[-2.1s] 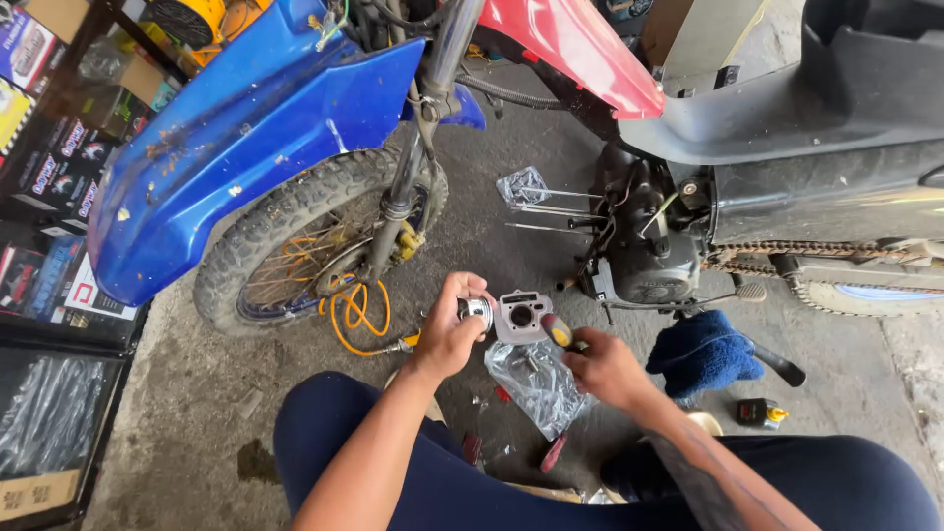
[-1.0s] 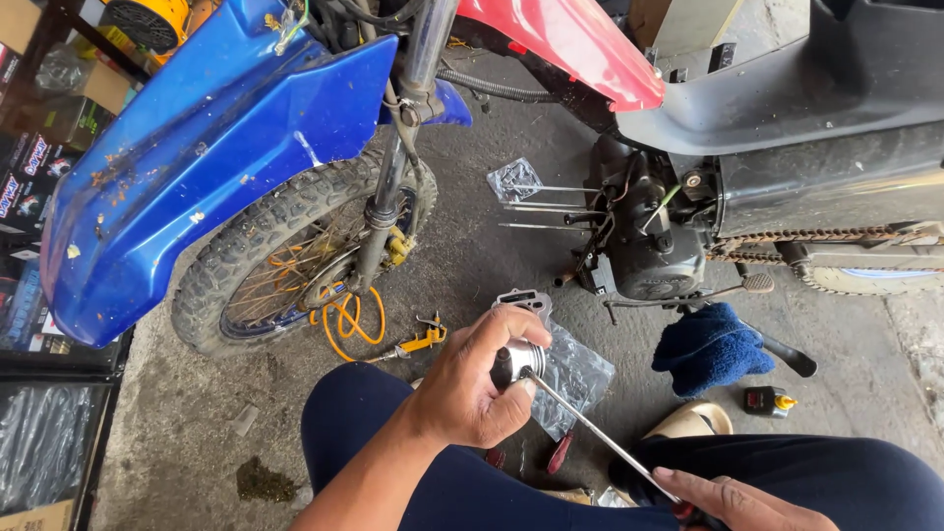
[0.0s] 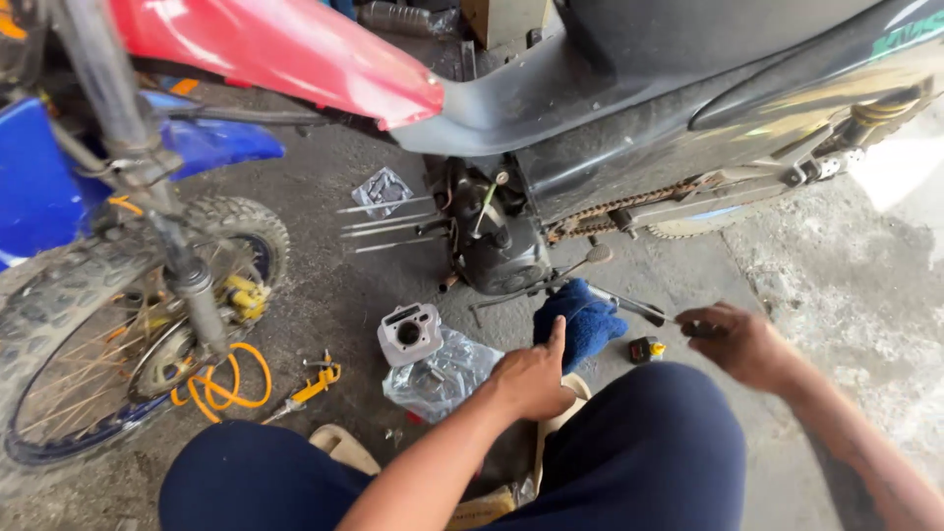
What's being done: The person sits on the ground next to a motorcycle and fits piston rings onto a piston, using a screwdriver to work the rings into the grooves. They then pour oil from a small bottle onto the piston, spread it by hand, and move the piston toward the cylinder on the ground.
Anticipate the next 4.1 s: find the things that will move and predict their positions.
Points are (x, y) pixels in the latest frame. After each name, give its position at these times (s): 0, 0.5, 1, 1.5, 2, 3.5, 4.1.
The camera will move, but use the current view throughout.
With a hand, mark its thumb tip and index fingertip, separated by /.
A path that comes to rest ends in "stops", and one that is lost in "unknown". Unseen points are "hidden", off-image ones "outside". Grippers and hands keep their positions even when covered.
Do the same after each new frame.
long screwdriver with black and yellow handle: (671, 319) (633, 347) (714, 365) (616, 349) (621, 347) (605, 457) (591, 475)
left hand: (563, 390)/(552, 316) (574, 374)/(582, 308) (573, 377)/(585, 310) (572, 374)/(580, 308) (578, 369)/(573, 305) (385, 467)/(387, 415) (383, 464)/(386, 414)
right hand: (693, 343)/(676, 319) (649, 372)/(637, 352) (730, 399)/(712, 374) (687, 469)/(661, 459) (689, 417)/(686, 389) (684, 527)/(627, 473) (665, 524)/(609, 485)

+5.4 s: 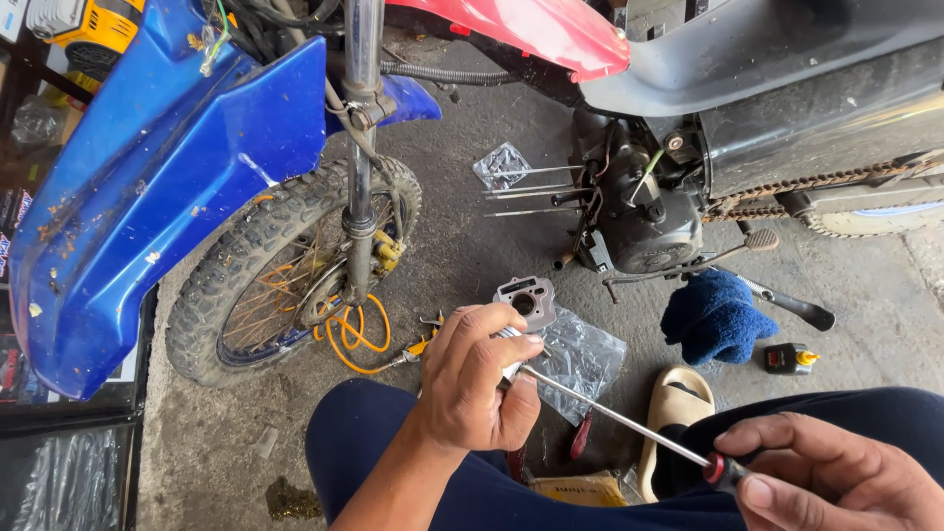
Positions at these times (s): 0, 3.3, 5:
silver piston: (512, 355) (564, 422) (567, 444)
long screwdriver with black and yellow handle: (686, 453) hidden (794, 463)
left hand: (531, 368)/(534, 340) (574, 407)/(584, 360) (576, 429)/(587, 386)

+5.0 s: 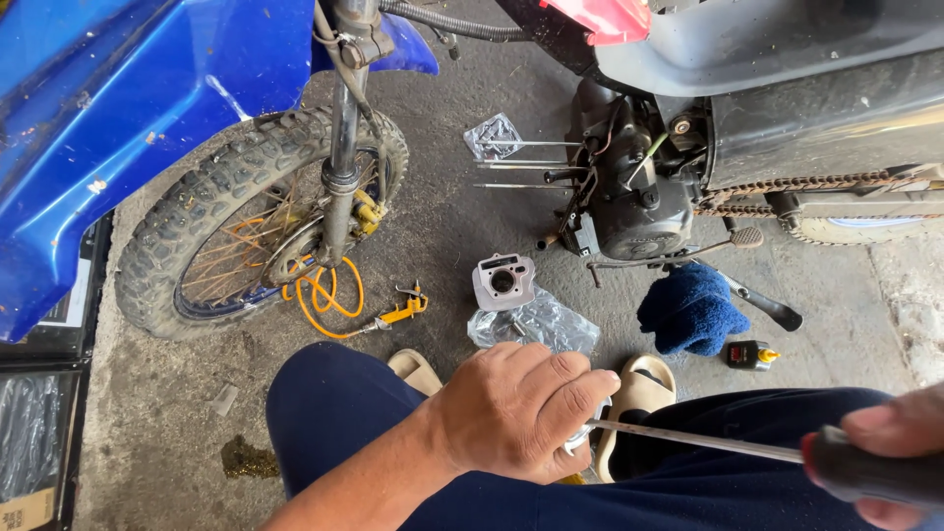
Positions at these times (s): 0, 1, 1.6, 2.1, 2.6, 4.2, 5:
silver piston: (581, 429) (580, 431) (591, 448) (549, 370) (549, 360) (540, 347) (546, 351)
long screwdriver with black and yellow handle: (782, 454) (772, 427) hidden hidden hidden (720, 459) (723, 468)
left hand: (590, 414)/(608, 372) (586, 418)/(606, 376) (603, 424)/(629, 387) (565, 394)/(580, 334) (525, 340)/(566, 312) (554, 339)/(569, 314) (558, 346)/(573, 327)
right hand: (862, 409)/(832, 474) (837, 441)/(836, 385) unknown

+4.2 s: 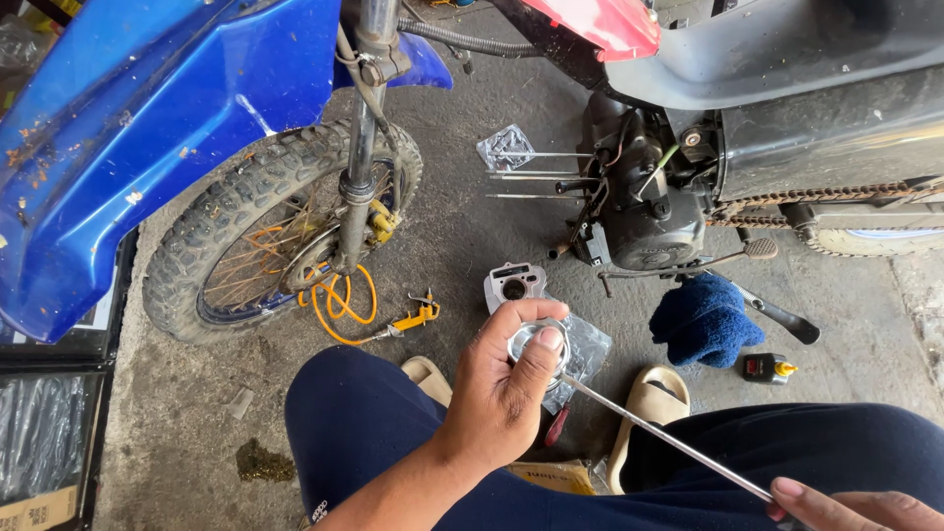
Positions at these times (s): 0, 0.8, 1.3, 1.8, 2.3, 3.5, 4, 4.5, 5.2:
silver piston: (538, 350) (545, 354) (548, 356) (542, 352) (550, 358) (535, 361) (551, 385) (575, 422) (591, 432)
long screwdriver with black and yellow handle: (723, 471) (724, 479) (718, 472) (718, 461) (726, 470) (810, 429) (801, 460) (787, 507) (713, 478)
left hand: (552, 342)/(568, 318) (556, 349)/(571, 331) (557, 349)/(571, 336) (548, 336)/(567, 317) (595, 401)/(564, 327) (557, 402)/(549, 322) (563, 399)/(582, 347) (580, 399)/(614, 389) (592, 401)/(630, 390)
right hand: (792, 520)/(773, 515) outside/(762, 501) (778, 529)/(756, 479) (782, 529)/(762, 468) outside/(766, 479) (887, 468)/(852, 495) unknown

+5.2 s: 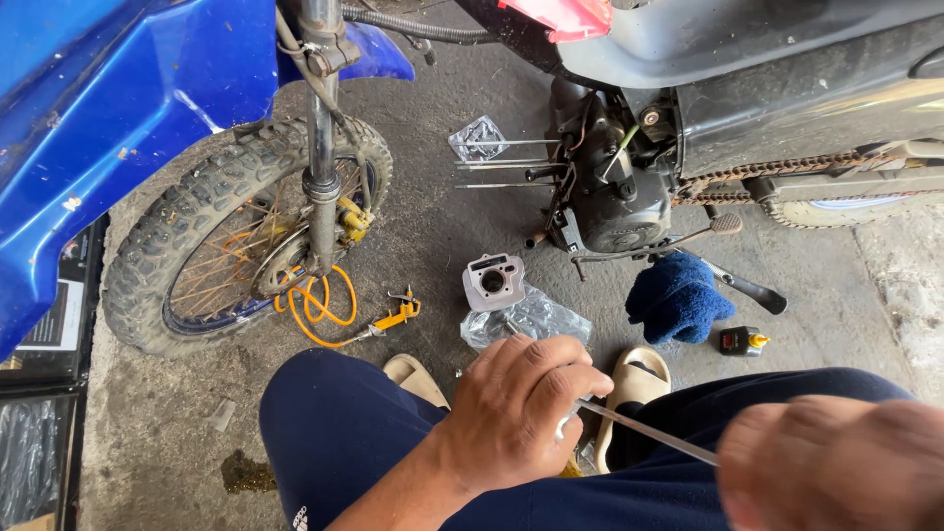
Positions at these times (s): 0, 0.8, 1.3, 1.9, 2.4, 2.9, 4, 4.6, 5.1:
silver piston: (566, 419) (566, 415) (565, 409) (557, 395) (551, 384) (542, 370) (511, 349) (462, 353) (452, 340)
long screwdriver with black and yellow handle: (701, 454) (688, 431) (728, 440) (632, 423) (816, 421) (802, 444) (768, 318) hidden hidden
left hand: (568, 388)/(602, 373) (565, 388)/(598, 374) (557, 391)/(590, 376) (604, 384)/(615, 362) (558, 391)/(570, 353) (546, 415)/(548, 327) (480, 333)/(530, 323) (447, 367)/(483, 315) (426, 321)/(469, 322)
right hand: (786, 492)/(800, 509) (880, 462)/(842, 515) (750, 457)/(768, 442) (713, 502)/(738, 497) (863, 409)/(890, 460) (891, 402)/(885, 460) (857, 293)/(892, 248) unknown

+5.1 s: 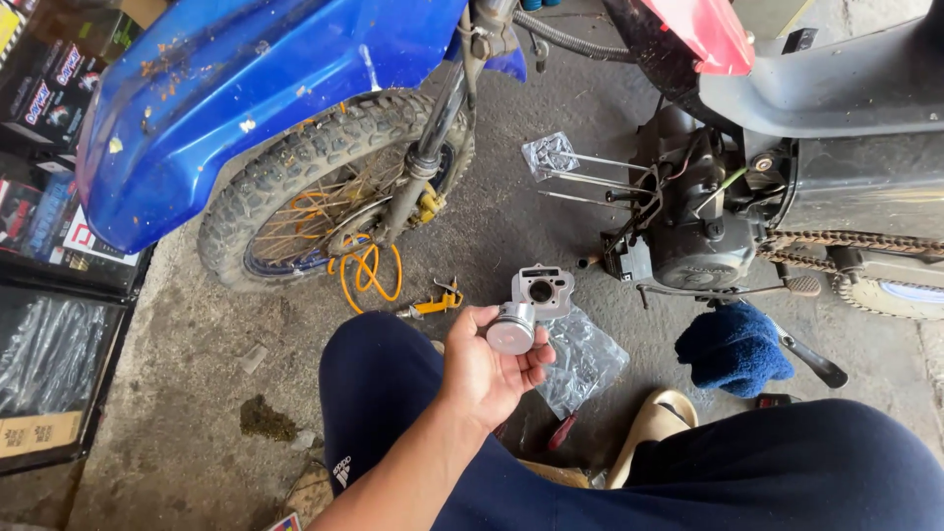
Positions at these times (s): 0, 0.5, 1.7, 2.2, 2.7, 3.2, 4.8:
silver piston: (512, 329) (436, 256) (618, 328) (663, 305) (703, 285) (734, 364) (600, 315)
small black oil bottle with yellow cap: (773, 400) (773, 400) (773, 400) (773, 400) (773, 400) hidden (803, 445)
left hand: (492, 305)/(530, 315) (432, 255)/(454, 227) (441, 297)/(464, 273) (368, 442)/(357, 445) (378, 450)/(367, 438) (708, 424)/(714, 330) (610, 310)/(617, 308)

